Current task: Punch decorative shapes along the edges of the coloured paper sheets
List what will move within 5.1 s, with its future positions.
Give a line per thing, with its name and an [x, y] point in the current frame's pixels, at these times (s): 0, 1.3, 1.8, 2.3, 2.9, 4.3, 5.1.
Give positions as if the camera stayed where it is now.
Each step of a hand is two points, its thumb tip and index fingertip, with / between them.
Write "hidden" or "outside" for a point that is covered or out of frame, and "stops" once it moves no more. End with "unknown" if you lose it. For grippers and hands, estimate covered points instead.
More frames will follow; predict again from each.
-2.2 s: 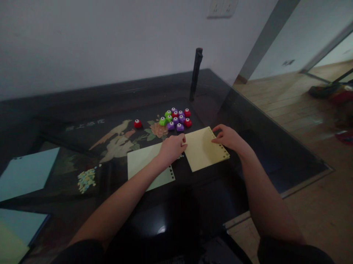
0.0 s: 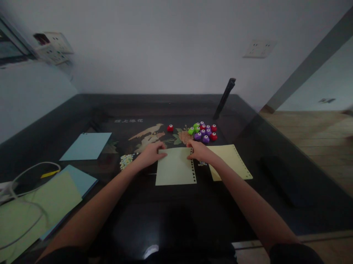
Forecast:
pale green paper sheet: [175, 166] [170, 141] [170, 141] [165, 137] [173, 142] [178, 157] [178, 158]
red craft paper punch: [170, 128] hidden hidden hidden [206, 155] [208, 162] [207, 162]
left hand: [166, 154]/[164, 152] [168, 147]/[167, 144] [168, 148]/[167, 145] [167, 147]/[164, 139] [174, 153]/[171, 148] [177, 171]/[173, 179] [177, 172]/[172, 182]
right hand: [189, 158]/[187, 149] [180, 129]/[181, 126] [172, 130]/[172, 127] unknown

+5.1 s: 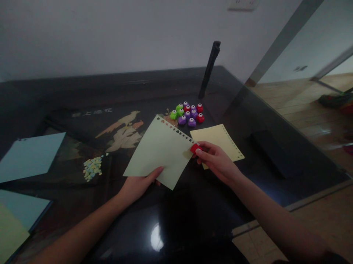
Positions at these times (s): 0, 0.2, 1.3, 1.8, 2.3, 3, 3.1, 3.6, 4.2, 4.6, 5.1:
left hand: [161, 169]/[157, 181] [161, 168]/[157, 182] [164, 172]/[158, 182] [165, 172]/[157, 183] [165, 172]/[157, 183] [165, 172]/[155, 187] [165, 173]/[155, 188] [165, 173]/[154, 188] [165, 173]/[154, 188] [165, 173]/[154, 189] [162, 170]/[158, 175]

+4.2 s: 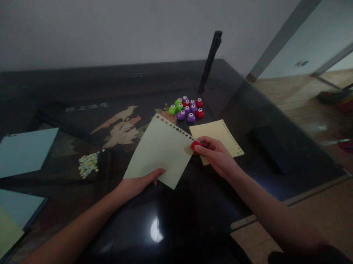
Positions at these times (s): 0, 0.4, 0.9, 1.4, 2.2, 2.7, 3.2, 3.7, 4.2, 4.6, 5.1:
pale green paper sheet: [161, 151] [160, 151] [159, 147] [157, 143] [158, 144] [158, 144] [157, 143] [157, 144] [159, 146] stops
left hand: [164, 169]/[152, 185] [163, 169]/[152, 185] [161, 166]/[156, 171] [157, 161]/[153, 148] [157, 161]/[154, 151] [156, 161]/[154, 153] stops
right hand: [193, 147]/[194, 144] [193, 147]/[193, 143] [192, 146]/[192, 143] [192, 146]/[191, 140] [191, 149]/[191, 141] [192, 152]/[193, 143] [194, 149]/[194, 141] [193, 152]/[195, 140] [193, 154]/[195, 146] stops

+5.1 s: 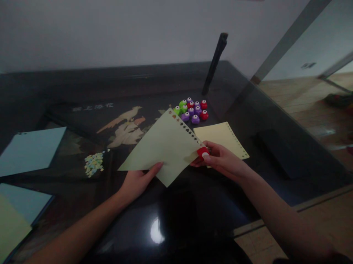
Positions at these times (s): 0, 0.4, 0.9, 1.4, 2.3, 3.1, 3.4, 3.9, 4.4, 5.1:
pale green paper sheet: [165, 147] [165, 146] [164, 146] [167, 149] [166, 148] [166, 147] [163, 145] [155, 140] [143, 135] [142, 133]
red craft paper punch: [203, 153] [203, 150] [202, 150] [203, 154] [204, 155] [207, 157] [207, 154] [207, 150] [206, 140] [185, 121]
left hand: [159, 163]/[157, 156] [159, 163]/[157, 156] [159, 162]/[157, 155] [160, 163]/[159, 156] [160, 163]/[158, 155] [159, 163]/[158, 158] [159, 162]/[156, 155] [155, 158]/[150, 146] [151, 150]/[149, 149] [149, 149]/[148, 147]
right hand: [201, 157]/[197, 152] [201, 156]/[200, 149] [200, 155]/[197, 150] [201, 163]/[197, 154] [202, 164]/[202, 154] [204, 166]/[203, 155] [206, 160]/[203, 150] [207, 153]/[203, 148] [208, 142]/[204, 134] [180, 123]/[181, 121]

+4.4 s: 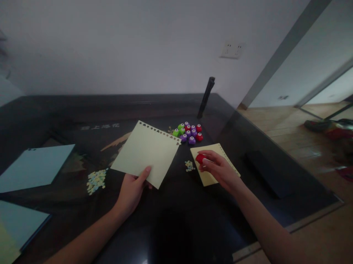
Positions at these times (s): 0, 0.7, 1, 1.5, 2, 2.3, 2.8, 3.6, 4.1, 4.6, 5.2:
pale green paper sheet: [147, 153] [146, 152] [150, 154] [155, 158] [159, 161] [159, 161] [160, 160] [164, 180] [165, 175] stops
red craft paper punch: [201, 159] [183, 141] stops
left hand: [153, 168]/[150, 167] [151, 167]/[150, 165] [153, 169]/[152, 170] [158, 174]/[154, 176] [160, 177]/[155, 182] [159, 178]/[155, 181] [159, 177]/[155, 180] [180, 176]/[181, 176] [182, 177]/[182, 179] [179, 178]/[180, 180] [179, 179]/[179, 182]
right hand: [202, 161]/[199, 153] [178, 144]/[179, 141] [183, 141]/[183, 141] [192, 158]/[194, 159] [193, 160]/[195, 159] [192, 161]/[195, 162] [193, 162]/[194, 165] [185, 169]/[185, 170] [185, 173]/[185, 174] [185, 175]/[185, 178] [184, 176]/[186, 178]

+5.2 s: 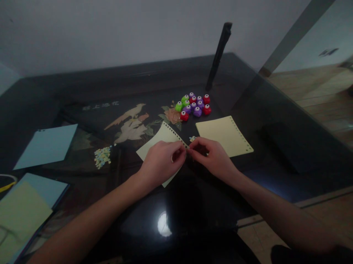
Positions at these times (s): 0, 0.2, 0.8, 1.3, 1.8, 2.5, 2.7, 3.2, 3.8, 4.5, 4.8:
pale green paper sheet: [163, 151] [163, 151] [164, 150] [166, 148] [190, 135] [234, 106] [232, 109] [233, 109] [211, 113] [197, 114] [207, 132]
left hand: [182, 154]/[182, 157] [182, 154]/[181, 158] [182, 154]/[181, 158] [183, 150]/[182, 155] [177, 144]/[178, 147] [187, 142]/[186, 144] [188, 142]/[186, 142] [189, 140]/[188, 142] [190, 123]/[193, 126] [178, 119]/[178, 124] [189, 131]/[193, 133]
right hand: [188, 151]/[189, 153] [187, 151]/[190, 153] [186, 151]/[191, 153] [187, 148]/[192, 150] [215, 125]/[217, 128] [279, 98]/[277, 101] [279, 97]/[276, 102] [279, 97]/[272, 103] [255, 107]/[255, 110] [236, 108]/[227, 111] [224, 119]/[221, 114]

